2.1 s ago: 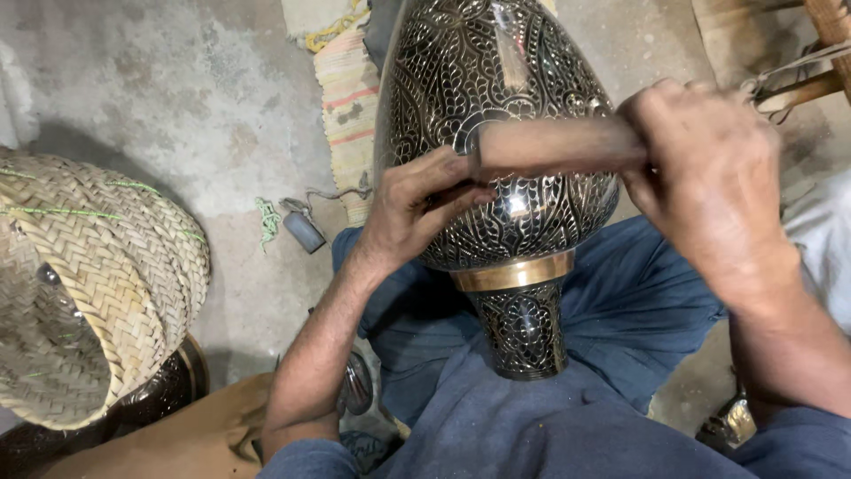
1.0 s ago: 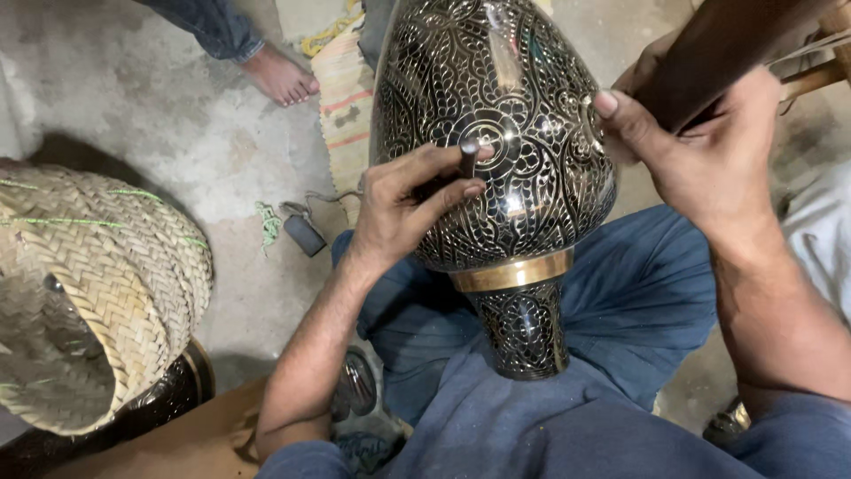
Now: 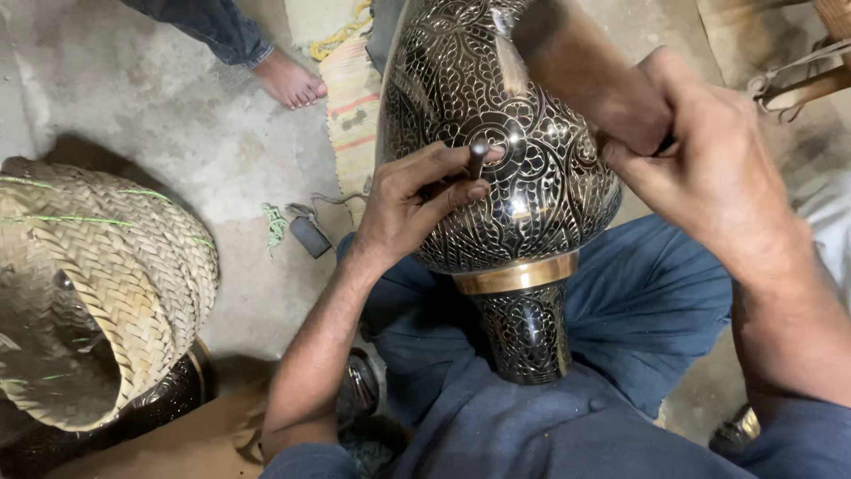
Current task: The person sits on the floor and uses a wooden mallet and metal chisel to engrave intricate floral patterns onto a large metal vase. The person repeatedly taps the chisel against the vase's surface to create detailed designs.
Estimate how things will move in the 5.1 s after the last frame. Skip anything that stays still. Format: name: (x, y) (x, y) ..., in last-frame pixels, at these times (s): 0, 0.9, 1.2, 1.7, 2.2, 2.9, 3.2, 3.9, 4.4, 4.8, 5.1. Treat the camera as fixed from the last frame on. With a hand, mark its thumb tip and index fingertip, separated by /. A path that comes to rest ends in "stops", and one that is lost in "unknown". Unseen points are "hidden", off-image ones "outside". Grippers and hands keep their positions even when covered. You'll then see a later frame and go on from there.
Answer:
wooden mallet: (605, 87) (584, 159) (593, 157) (582, 119) (582, 143) (598, 47) (536, 91) (544, 107) (611, 77) (653, 4) (569, 140)
small metal chisel: (476, 158) (469, 196) (467, 183) (462, 163) (435, 173) (443, 156) (446, 158) (449, 173) (451, 183) (458, 180) (460, 198)
left hand: (476, 191)/(477, 154) (470, 221)/(475, 194) (468, 208)/(471, 178) (463, 193)/(465, 156) (448, 200)/(445, 158) (456, 189)/(452, 150) (454, 187)/(454, 157) (446, 182)/(446, 163) (460, 204)/(464, 170) stops
right hand: (608, 146)/(640, 106) (627, 192)/(638, 142) (645, 171)/(649, 123) (606, 160)/(634, 127) (612, 164)/(615, 123) (586, 88)/(577, 58) (591, 92)/(598, 42) (584, 117)/(589, 58) (592, 129)/(589, 88) (597, 110)/(620, 67) (614, 142)/(623, 101)

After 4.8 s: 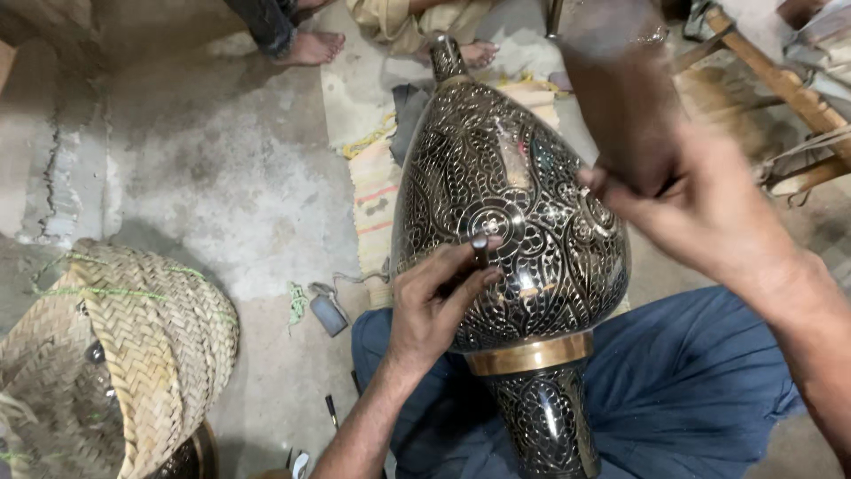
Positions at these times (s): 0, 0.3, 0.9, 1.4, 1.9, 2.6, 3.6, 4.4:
wooden mallet: (632, 113) (579, 219) (581, 215) (703, 179) (621, 228) (608, 236) (704, 138) (660, 138)
small metal chisel: (480, 253) (482, 268) (486, 257) (505, 253) (507, 249) hidden (500, 238) (501, 228)
left hand: (488, 276)/(489, 244) (487, 278)/(489, 249) (488, 280)/(493, 261) (498, 280)/(503, 248) (499, 277)/(506, 244) (502, 276)/(509, 242) (495, 262)/(495, 232) (494, 259)/(496, 223)
right hand: (597, 193)/(613, 159) (620, 220)/(622, 186) (613, 240)/(626, 205) (627, 219)/(647, 217) (658, 236)/(655, 197) (630, 252)/(633, 221) (622, 200)/(622, 201) (611, 213)/(634, 181)

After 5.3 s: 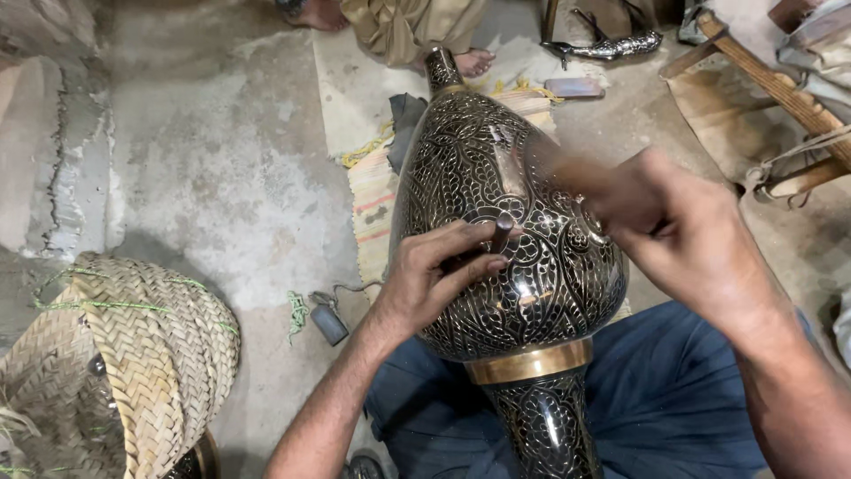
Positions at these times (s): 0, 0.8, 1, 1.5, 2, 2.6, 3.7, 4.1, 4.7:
wooden mallet: (605, 186) (582, 203) (585, 155) (567, 185) (582, 174) (565, 197) (592, 221) (596, 219) (641, 205)
small metal chisel: (501, 233) (476, 228) (478, 227) (480, 225) (484, 224) (481, 236) (503, 257) (507, 259) (512, 255)
left hand: (491, 265)/(495, 233) (485, 251)/(488, 220) (485, 253)/(487, 219) (482, 251)/(482, 222) (482, 252)/(484, 222) (485, 253)/(490, 224) (502, 278)/(499, 255) (510, 277)/(508, 249) (510, 280)/(509, 249)
right hand: (616, 226)/(621, 200) (611, 217)/(605, 182) (602, 176)/(610, 146) (601, 188)/(617, 165) (604, 207)/(610, 178) (605, 203)/(609, 176) (635, 235)/(637, 194) (629, 226)/(636, 206) (645, 220)/(657, 194)

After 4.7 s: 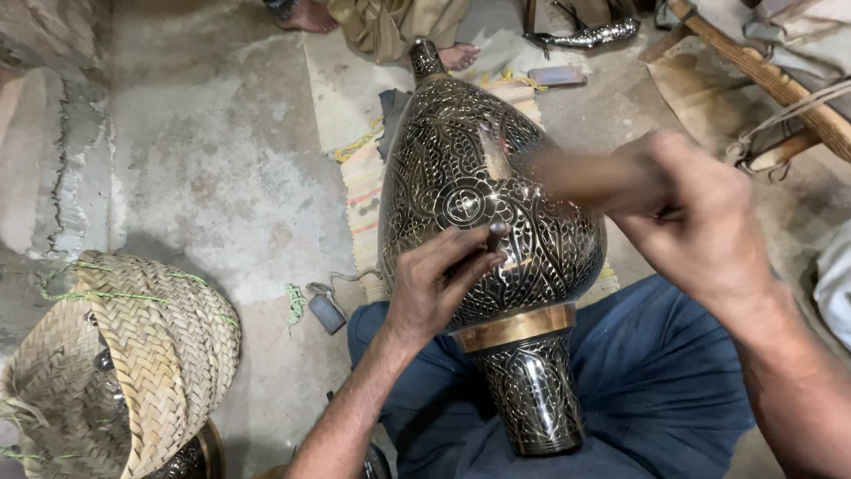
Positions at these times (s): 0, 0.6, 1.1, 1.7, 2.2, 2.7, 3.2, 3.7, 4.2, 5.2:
wooden mallet: (612, 182) (632, 155) (663, 130) (578, 215) (594, 202) (617, 191) (582, 224) (610, 214) (579, 223) (562, 195)
small metal chisel: (493, 238) (494, 236) (496, 235) (499, 235) (502, 235) (505, 233) (508, 237) (511, 241) (500, 240) (479, 238)
right hand: (616, 197)/(626, 171) (591, 195)/(603, 183) (597, 201)/(608, 181) (621, 214)/(621, 188) (616, 219)/(620, 185) (610, 231)/(619, 194) (623, 236)/(623, 207) (603, 245)/(619, 206) (616, 245)/(618, 210) (597, 186)/(603, 163)

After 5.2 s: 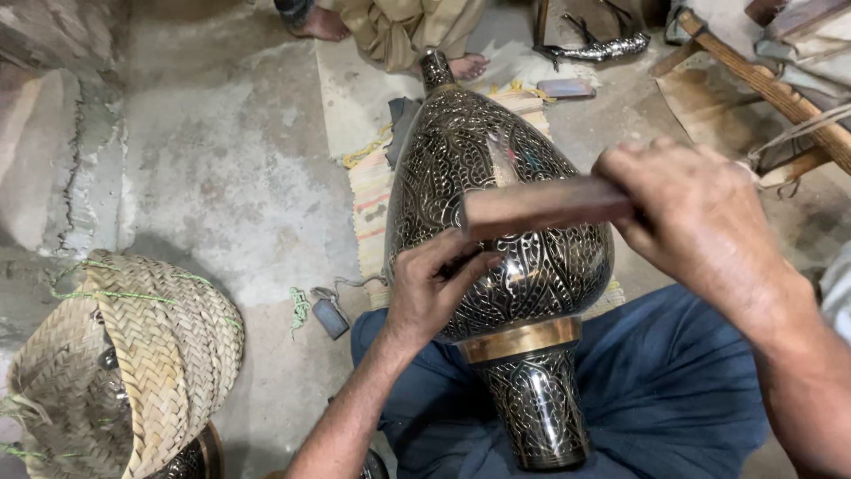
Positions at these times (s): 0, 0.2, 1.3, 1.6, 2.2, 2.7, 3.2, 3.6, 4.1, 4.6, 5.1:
wooden mallet: (572, 204) (570, 210) (678, 128) (590, 186) (569, 201) (583, 218) (594, 215) (587, 219) (589, 220) (606, 206) (598, 195)
small metal chisel: (488, 245) (488, 243) (488, 236) (490, 235) (491, 235) (494, 237) (496, 239) (499, 240) (503, 241) stops
left hand: (488, 259)/(484, 232) (492, 259)/(489, 243) (488, 260)/(488, 230) (489, 262)/(489, 233) (489, 264)/(493, 232) (492, 266)/(491, 231) (491, 264)/(492, 229) (494, 267)/(499, 227) stops
right hand: (608, 195)/(614, 172) (617, 213)/(615, 174) (615, 172)/(640, 156) (610, 192)/(624, 172) (607, 221)/(616, 199) (626, 222)/(625, 196) (627, 226)/(628, 197) (622, 238)/(621, 205) (625, 225)/(629, 203) (609, 237)/(625, 196) (607, 245)/(607, 216)

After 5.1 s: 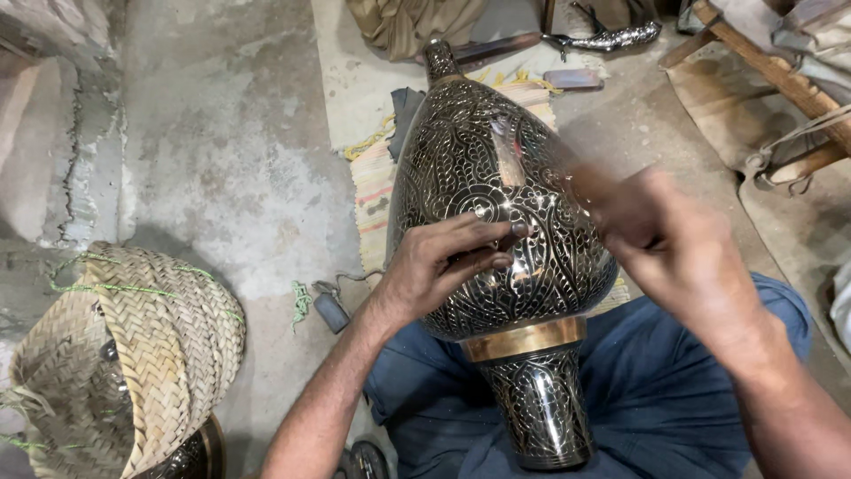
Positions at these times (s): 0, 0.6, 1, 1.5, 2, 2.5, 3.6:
wooden mallet: (605, 193) (590, 208) (670, 158) (597, 198) (586, 214) (586, 196) (581, 202)
small metal chisel: (513, 236) (485, 219) (500, 223) (494, 232) (496, 223) (497, 215) (482, 227)
left hand: (498, 266)/(507, 230) (488, 250)/(495, 223) (490, 248)/(494, 215) (491, 252)/(495, 215) (487, 251)/(492, 223) (493, 243)/(493, 211) (493, 244)/(499, 217)
right hand: (613, 244)/(614, 215) (626, 231)/(634, 196) (615, 197)/(629, 197) (638, 203)/(644, 178) (622, 227)/(628, 195) (618, 219)/(614, 187) (615, 221)/(619, 190)

